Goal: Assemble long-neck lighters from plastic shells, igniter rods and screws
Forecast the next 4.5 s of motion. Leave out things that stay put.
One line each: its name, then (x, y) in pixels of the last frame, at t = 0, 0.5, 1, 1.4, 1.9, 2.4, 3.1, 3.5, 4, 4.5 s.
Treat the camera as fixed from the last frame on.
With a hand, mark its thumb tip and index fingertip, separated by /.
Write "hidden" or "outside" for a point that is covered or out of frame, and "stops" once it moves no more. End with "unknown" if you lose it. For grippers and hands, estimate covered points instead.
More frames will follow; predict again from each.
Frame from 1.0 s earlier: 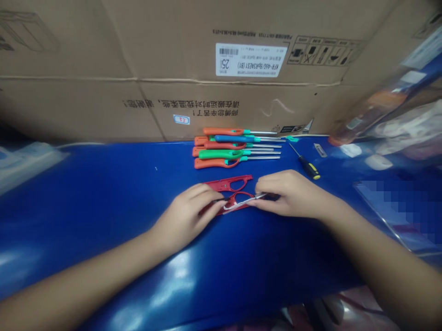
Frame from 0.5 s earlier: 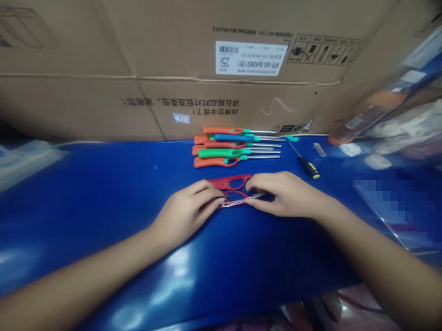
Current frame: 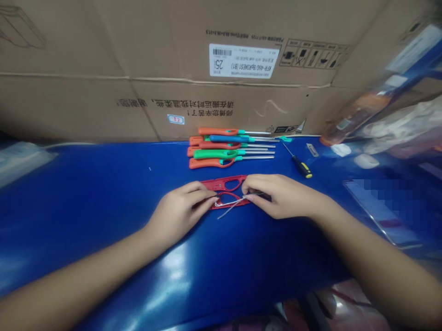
thin translucent gas tube: (232, 207) (232, 205) (234, 203) (235, 203) (234, 202) (233, 205) (228, 208) (231, 207) (240, 220) (240, 221)
right hand: (250, 199)/(248, 199) (254, 200)/(250, 203) (253, 198)/(247, 204) (254, 199)/(246, 203) (253, 199)/(244, 202) (243, 202)/(248, 203) (237, 208)/(235, 209) (236, 219)/(242, 216) (236, 212)/(232, 207) (238, 211)/(235, 208)

